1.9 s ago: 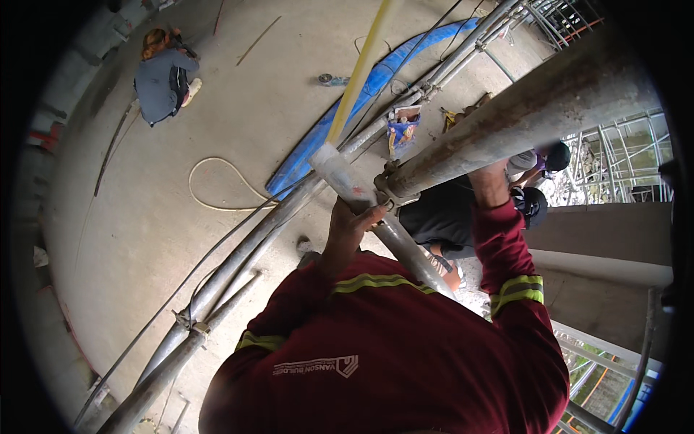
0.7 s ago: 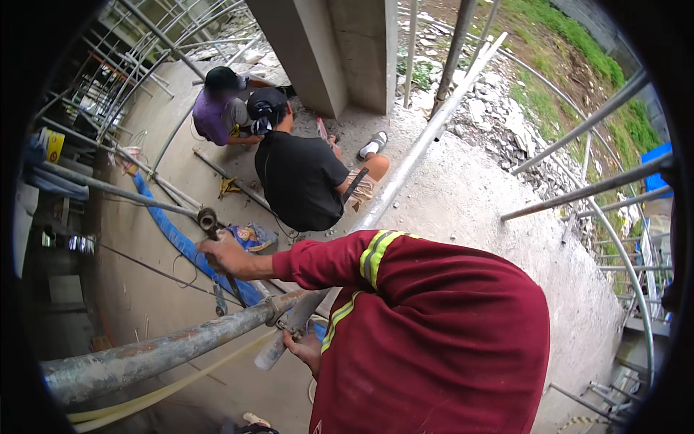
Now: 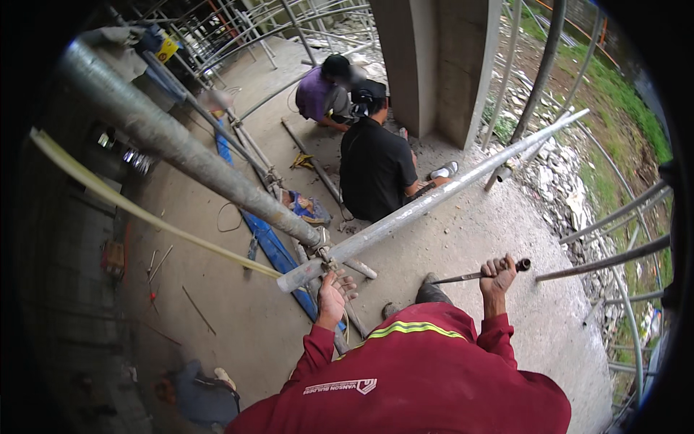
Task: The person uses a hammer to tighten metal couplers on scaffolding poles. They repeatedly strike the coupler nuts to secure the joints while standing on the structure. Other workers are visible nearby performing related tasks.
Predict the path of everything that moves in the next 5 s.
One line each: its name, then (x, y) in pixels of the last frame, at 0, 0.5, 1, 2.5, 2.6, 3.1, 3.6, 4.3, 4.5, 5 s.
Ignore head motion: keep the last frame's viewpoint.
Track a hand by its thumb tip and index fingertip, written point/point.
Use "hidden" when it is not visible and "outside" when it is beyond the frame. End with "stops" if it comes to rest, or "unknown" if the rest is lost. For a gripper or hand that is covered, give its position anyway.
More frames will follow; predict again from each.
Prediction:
metal scaffold ratchet wrench: (483, 275) (491, 295) (501, 317) (468, 304) (476, 308) (444, 273) (348, 207) (326, 228) stops
left hand: (327, 272)/(341, 273) (287, 262)/(281, 263) (276, 258)/(273, 264) (262, 242)/(250, 246) (273, 249)/(264, 253) (286, 262)/(284, 266) (285, 253)/(285, 256) (284, 232)/(294, 233) stops
right hand: (509, 252)/(505, 268) (498, 272)/(501, 282) (496, 299)/(501, 302) (464, 298)/(464, 300) (471, 301)/(469, 302) (441, 282)/(436, 278) (347, 208)/(335, 208) (323, 228)/(328, 238) (323, 227)/(327, 235) (330, 227)/(323, 229)

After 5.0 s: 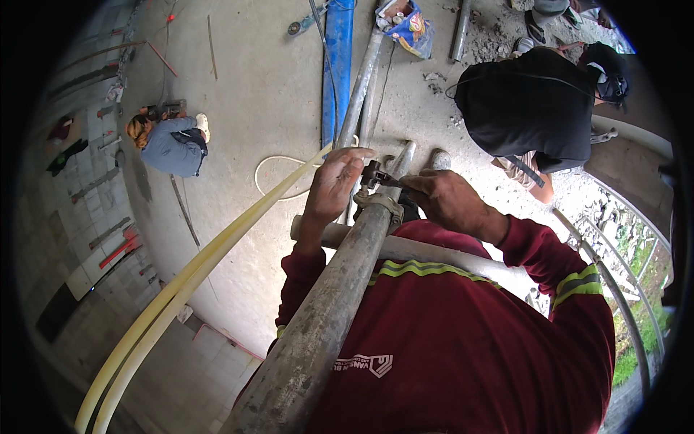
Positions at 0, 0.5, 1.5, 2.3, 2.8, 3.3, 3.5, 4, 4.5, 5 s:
metal scaffold ratchet wrench: (414, 191) (428, 199) (409, 187) (431, 210) (433, 224) (436, 216) (412, 182) (407, 201) (414, 204) (399, 184)
left hand: (357, 158)/(368, 154) (362, 167)/(369, 163) (361, 171)/(369, 166) (363, 177)/(372, 170) (367, 176)/(374, 171) (364, 176)/(372, 170) (363, 172)/(372, 168) (357, 173)/(368, 168) (364, 171)/(371, 167) (358, 159)/(366, 156)
right hand: (414, 197)/(406, 183) (470, 233)/(453, 213) (427, 196)/(427, 194) (457, 225)/(440, 229) (458, 245)/(443, 245) (460, 238)/(445, 238) (423, 191)/(421, 187) (440, 231)/(425, 223) (433, 231)/(438, 233) (430, 202)/(435, 207)

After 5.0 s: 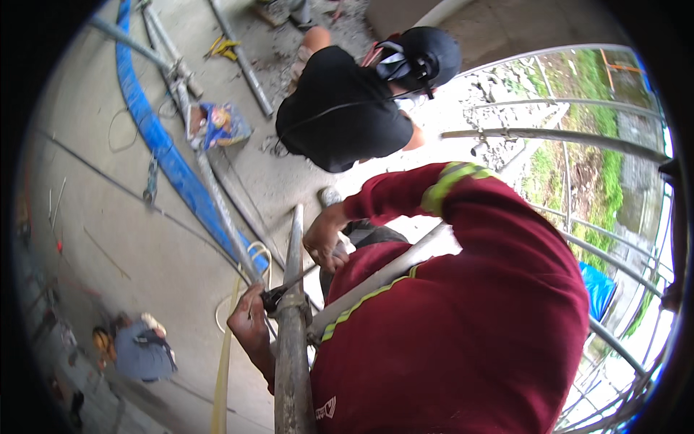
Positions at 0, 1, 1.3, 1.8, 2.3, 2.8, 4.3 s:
metal scaffold ratchet wrench: (298, 278) (305, 263) (311, 273) (310, 318) (216, 350) (241, 307) (284, 292)
left hand: (255, 298)/(259, 288) (279, 283)/(272, 281) (283, 291)/(274, 296) (285, 320)/(279, 313) (278, 314)/(269, 304) (236, 291)/(247, 285) (232, 281)/(246, 282)
right hand: (329, 269)/(337, 265) (320, 255)/(312, 254) (329, 266)/(319, 263) (363, 332)/(319, 319) (218, 371)/(231, 355) (254, 326)/(247, 318) (307, 311)/(302, 302)

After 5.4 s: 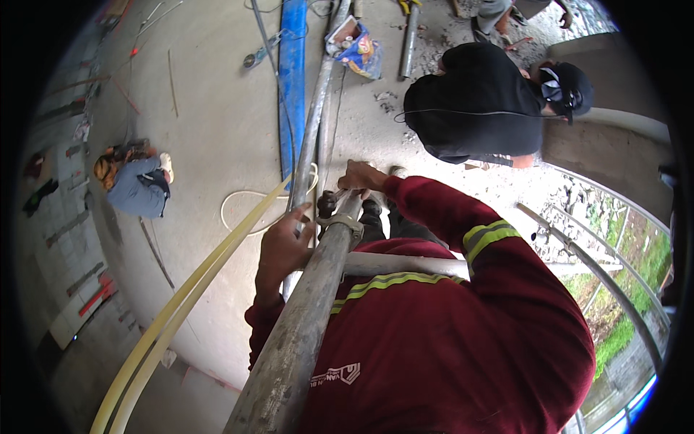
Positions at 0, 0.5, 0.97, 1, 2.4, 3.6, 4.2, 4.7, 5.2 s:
metal scaffold ratchet wrench: (342, 193) (395, 227) (258, 265) (253, 263) (302, 181) (359, 191) (342, 184) (365, 194) (375, 194)
left hand: (314, 223)/(309, 207) (323, 196)/(330, 191) (330, 202)/(332, 197) (330, 203)/(332, 198) (332, 192)/(330, 179) (321, 176)/(329, 178) (324, 173)/(331, 177) (320, 180)/(325, 182) (320, 179)/(325, 178)
right hand: (339, 183)/(351, 191) (438, 259)/(422, 232) (260, 283)/(266, 253) (248, 280)/(257, 248) (267, 182)/(266, 183) (386, 196)/(385, 195) (362, 187)/(357, 183) (404, 207)/(405, 201) (403, 208)/(407, 201)

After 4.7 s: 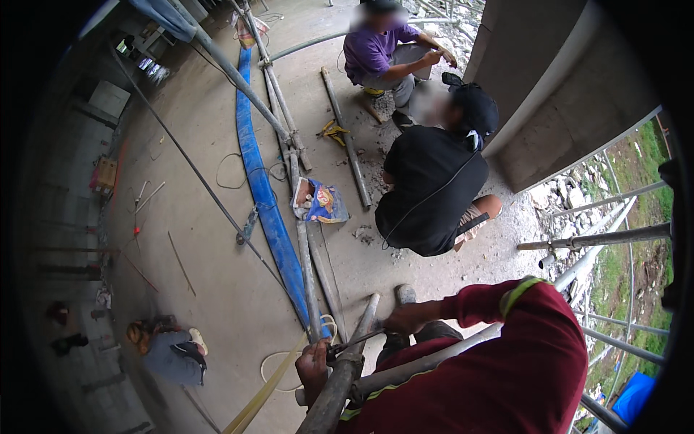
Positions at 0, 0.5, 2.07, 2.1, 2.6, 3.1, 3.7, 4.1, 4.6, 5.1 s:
right hand: (395, 336)/(394, 330) (392, 338)/(395, 330) (392, 336)/(398, 330) (389, 336)/(395, 329) (365, 328)/(367, 322) (371, 326)/(372, 321) (371, 327)/(371, 321) (377, 325)/(379, 321) (381, 324)/(383, 320) (390, 330)/(389, 321)

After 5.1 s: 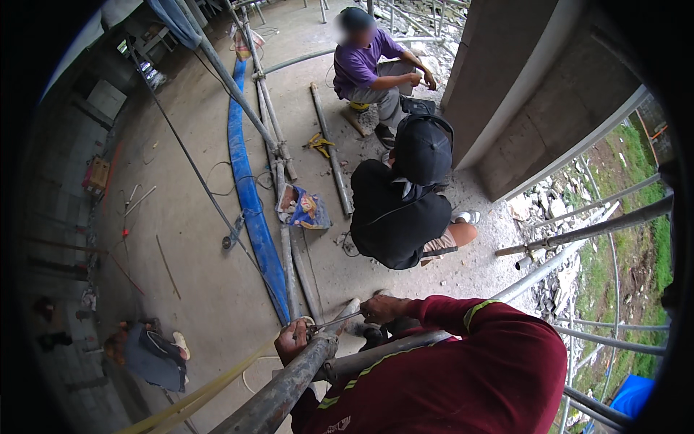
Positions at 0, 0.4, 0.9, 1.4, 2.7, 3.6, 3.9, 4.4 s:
metal scaffold ratchet wrench: (342, 319) (352, 324) (334, 323) (348, 324) (326, 322) (352, 319) (333, 321) (329, 316)
right hand: (366, 322)/(366, 314) (385, 327)/(391, 318) (354, 322)/(352, 318) (373, 324)/(379, 319) (338, 321)/(338, 318) (387, 320)/(390, 313) (347, 324)/(350, 320) (347, 325)/(350, 317)

